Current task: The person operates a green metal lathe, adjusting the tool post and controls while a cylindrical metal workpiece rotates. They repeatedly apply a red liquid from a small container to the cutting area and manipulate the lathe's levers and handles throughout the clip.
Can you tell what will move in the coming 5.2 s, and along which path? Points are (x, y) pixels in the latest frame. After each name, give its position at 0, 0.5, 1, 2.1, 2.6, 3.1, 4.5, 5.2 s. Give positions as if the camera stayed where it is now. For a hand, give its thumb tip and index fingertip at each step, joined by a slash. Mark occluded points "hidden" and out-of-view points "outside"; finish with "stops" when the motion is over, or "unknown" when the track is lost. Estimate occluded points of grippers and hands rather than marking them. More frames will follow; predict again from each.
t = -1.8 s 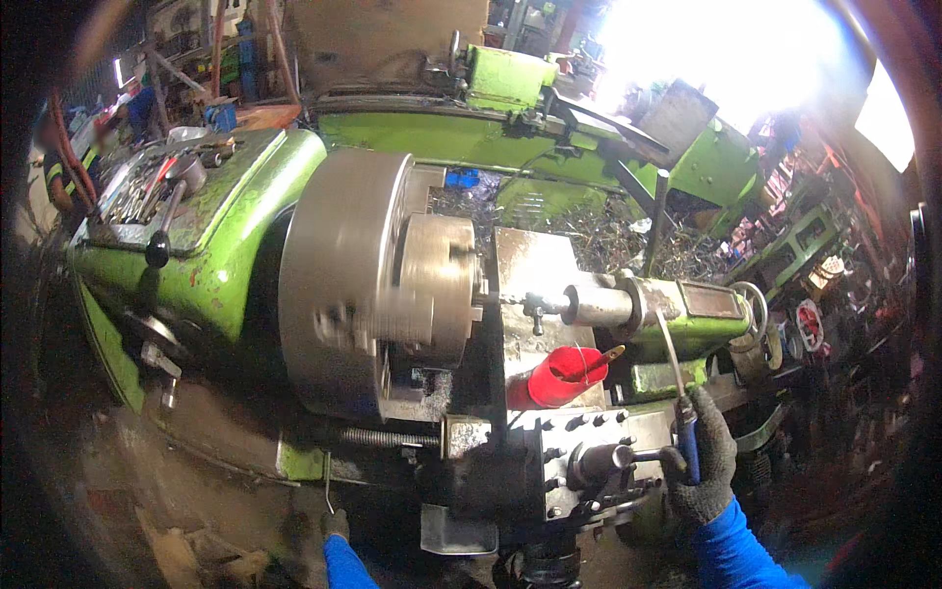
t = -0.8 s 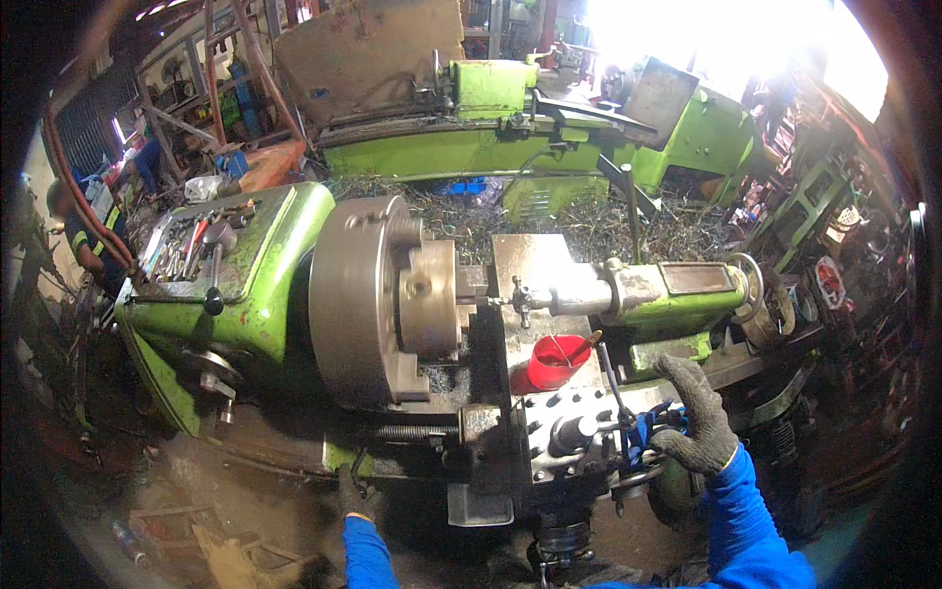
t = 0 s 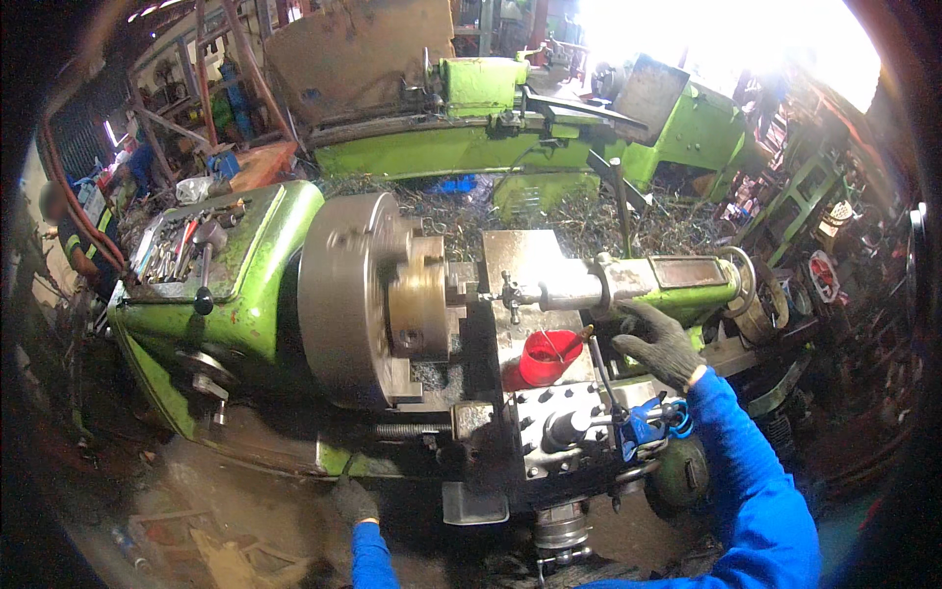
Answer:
small red-handled brush: (575, 342) (567, 345) hidden (538, 292) (497, 278) (500, 297) (489, 298) (573, 328)
bent metal lathe lever with black knob: (346, 465) (369, 489) (369, 492) (368, 485) (345, 472) stops
left hand: (360, 487)/(346, 477) (407, 518)/(382, 508) (407, 528)/(378, 520) (387, 500)/(377, 506) (332, 477)/(350, 479) (330, 477)/(345, 475) (314, 475)/(332, 467) (375, 558)/(385, 555)
right hand: (620, 343)/(621, 308) (571, 353)/(570, 342) (563, 356)/(562, 346) (581, 277)/(577, 275) (511, 263)/(511, 267) (514, 301)/(519, 295) (493, 302)/(504, 298) (585, 314)/(583, 308)

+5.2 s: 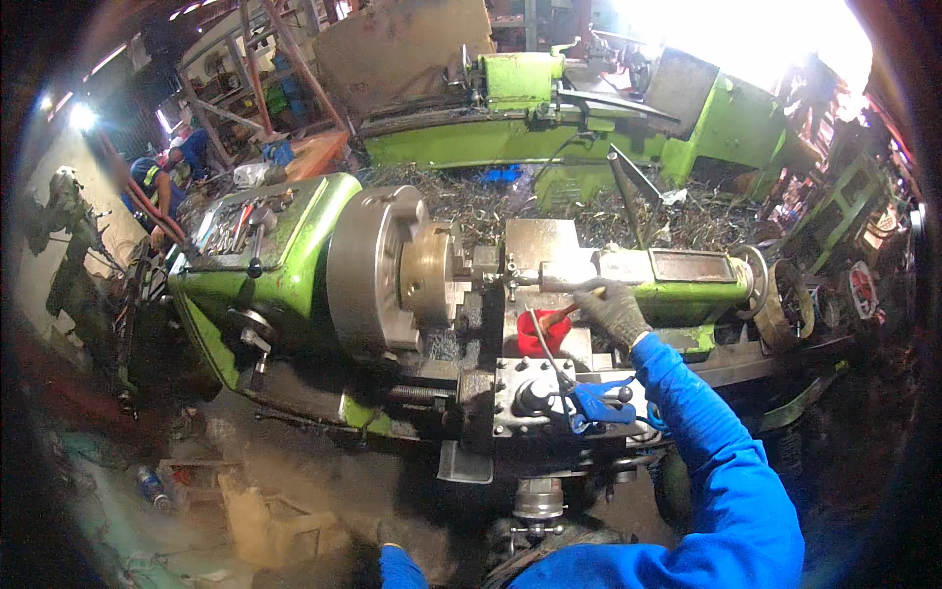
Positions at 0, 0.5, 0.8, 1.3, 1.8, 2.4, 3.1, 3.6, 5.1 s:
bent metal lathe lever with black knob: (365, 426) (365, 426) (365, 426) (367, 425) (365, 422) (365, 428) (365, 446) stops
left hand: (380, 512)/(391, 512) (389, 532)/(397, 532) (364, 480)/(375, 477) (333, 429)/(354, 428) (342, 444)/(360, 442) (342, 426)/(350, 419) (404, 534)/(397, 532) (393, 526)/(387, 525) (404, 523)/(406, 523)
right hand: (575, 298)/(578, 293) (587, 329)/(589, 315) (593, 332)/(592, 321) (613, 336)/(620, 333) (615, 335)/(621, 332) (623, 338)/(626, 337) (610, 331)/(610, 328) (599, 332)/(610, 329) (599, 331)/(602, 332)

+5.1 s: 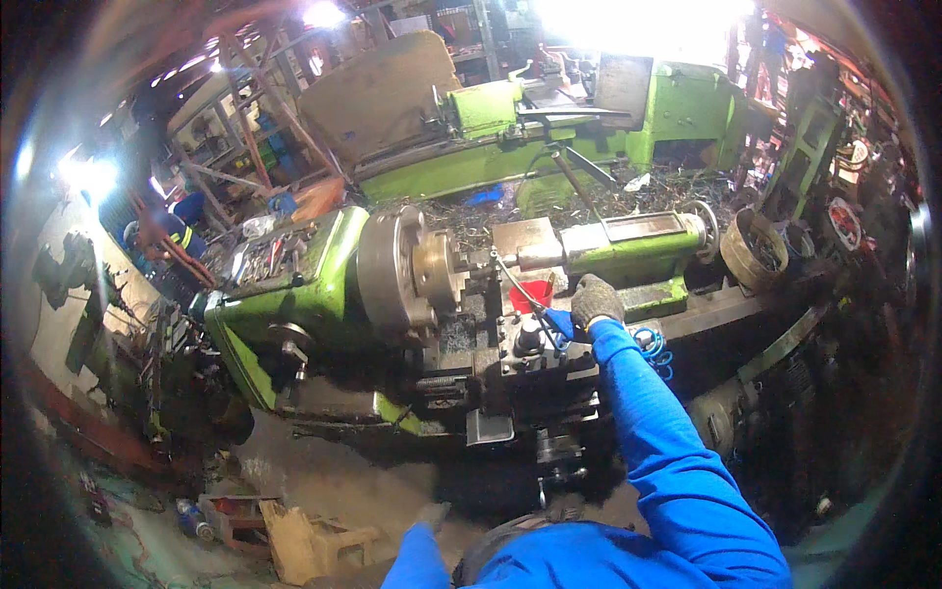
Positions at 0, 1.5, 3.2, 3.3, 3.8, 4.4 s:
blue air blow gun with long metal nozzle: (558, 322) (558, 322) (558, 322) (558, 322) (567, 323) (549, 244)
left hand: (444, 508)/(445, 510) (459, 510)/(460, 511) (426, 460)/(412, 451) (431, 460)/(417, 451) (448, 486)/(448, 484) unknown
right hand: (577, 285)/(582, 289) (595, 289)/(597, 292) (594, 294)/(606, 280) (591, 310)/(607, 288) (580, 347)/(568, 306) (545, 256)/(546, 242)

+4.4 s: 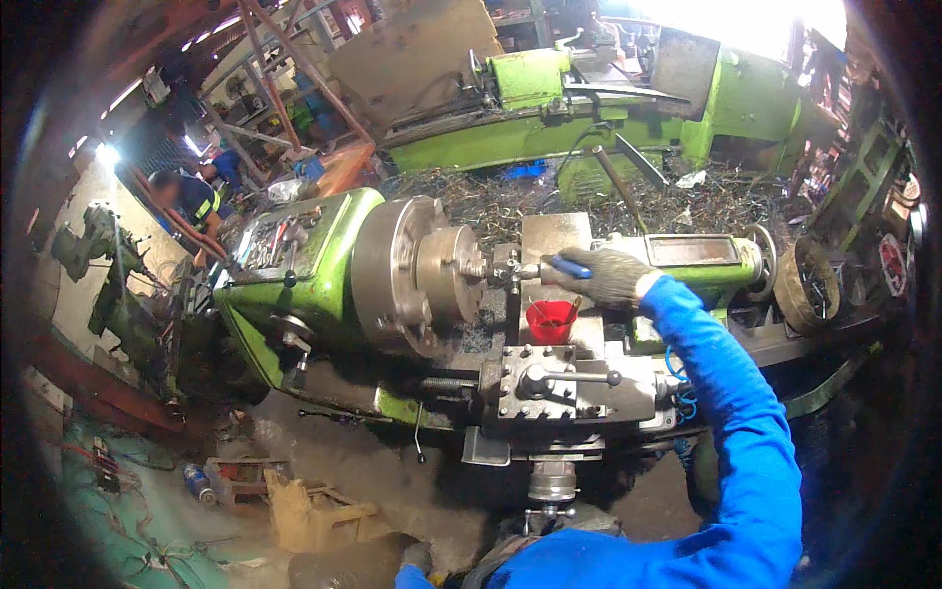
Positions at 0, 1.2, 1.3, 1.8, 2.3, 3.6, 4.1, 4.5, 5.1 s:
blue air blow gun with long metal nozzle: (567, 267) (524, 288) (524, 288) (525, 290) (524, 293) (522, 289) (528, 279) (532, 271) (517, 266)
right hand: (560, 281)/(564, 259) (531, 293)/(534, 286) (533, 294)/(535, 286) (528, 296)/(532, 285) (534, 295)/(537, 287) (532, 293)/(531, 282) (503, 294)/(509, 286) (529, 287)/(534, 276) (508, 280)/(518, 281)

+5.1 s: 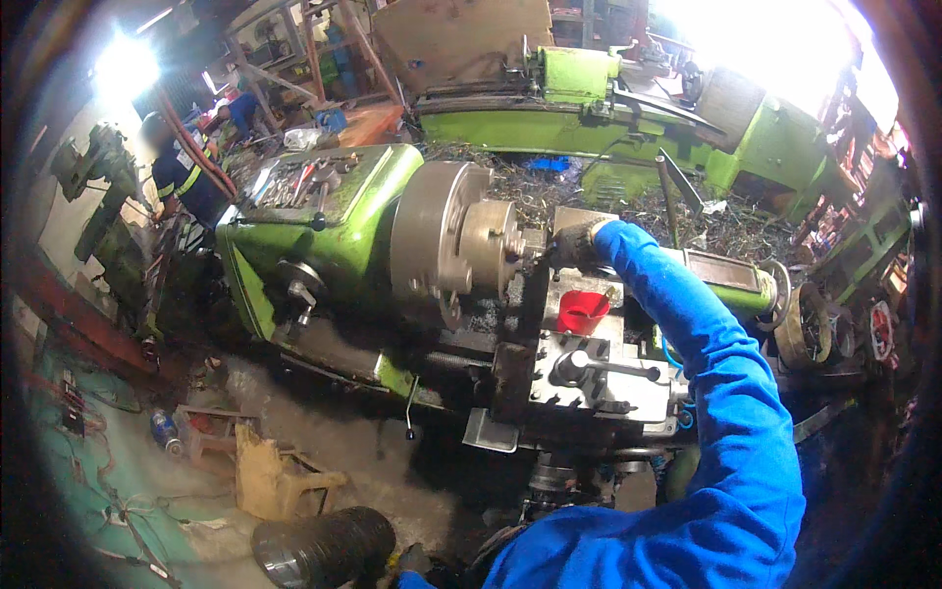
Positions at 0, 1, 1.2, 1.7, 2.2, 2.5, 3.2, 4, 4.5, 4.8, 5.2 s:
blue air blow gun with long metal nozzle: (556, 253) (565, 274) (566, 277) (578, 290) (632, 355) (627, 367) stops
small red-handled brush: hidden hidden hidden hidden (579, 288) (579, 288) (587, 296) (590, 301) (593, 299) (597, 298) (576, 253)
bent metal lathe lever with black knob: (408, 408) (408, 408) (408, 408) (408, 408) (411, 410) (409, 413) (404, 384) (404, 382) (409, 407) stops
right hand: (551, 264)/(558, 268) (564, 291)/(564, 283) (566, 291)/(567, 282) (583, 297)/(586, 278) (635, 379)/(660, 336) (619, 399)/(656, 342) (592, 302)/(598, 290) (591, 307)/(594, 298) (596, 311)/(598, 304) (617, 311)/(617, 303) (614, 260)/(615, 249)

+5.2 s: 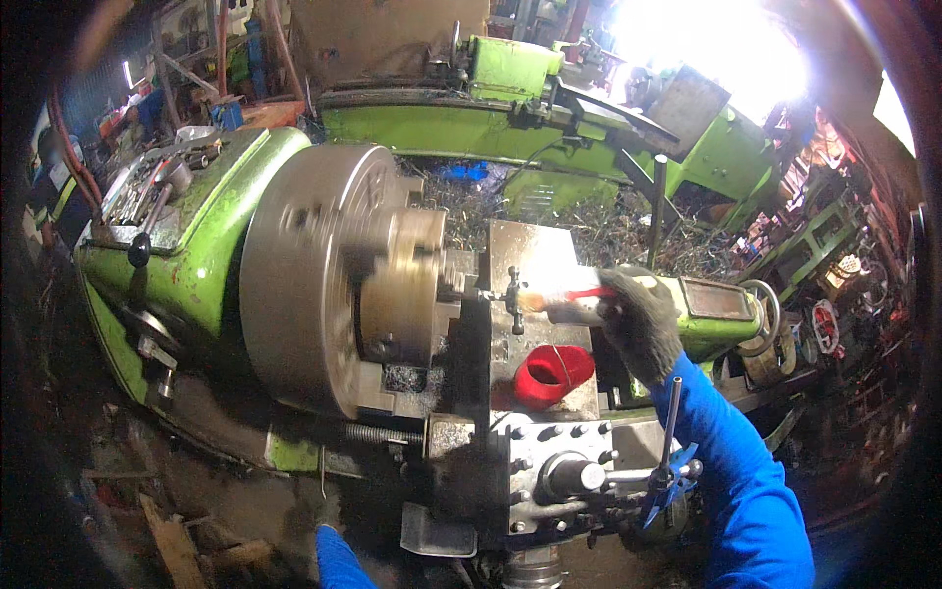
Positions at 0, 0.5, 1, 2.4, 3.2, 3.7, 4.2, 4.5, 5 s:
small red-handled brush: (567, 297) (523, 274) (499, 309) (520, 271) (585, 372) hidden hidden hidden hidden
bent metal lathe lever with black knob: (322, 480) (300, 466) (301, 463) (296, 467) stops
left hand: (331, 496)/(332, 504) (292, 464)/(301, 468) (282, 465)/(308, 468) (286, 459)/(296, 466) (326, 533)/(323, 529) outside/(366, 580) outside outside outside
right hand: (604, 300)/(606, 284) (523, 273)/(521, 272) (509, 337)/(490, 306) (530, 247)/(534, 251) (667, 367)/(660, 359) (642, 389)/(637, 368) (649, 379)/(649, 359) stops

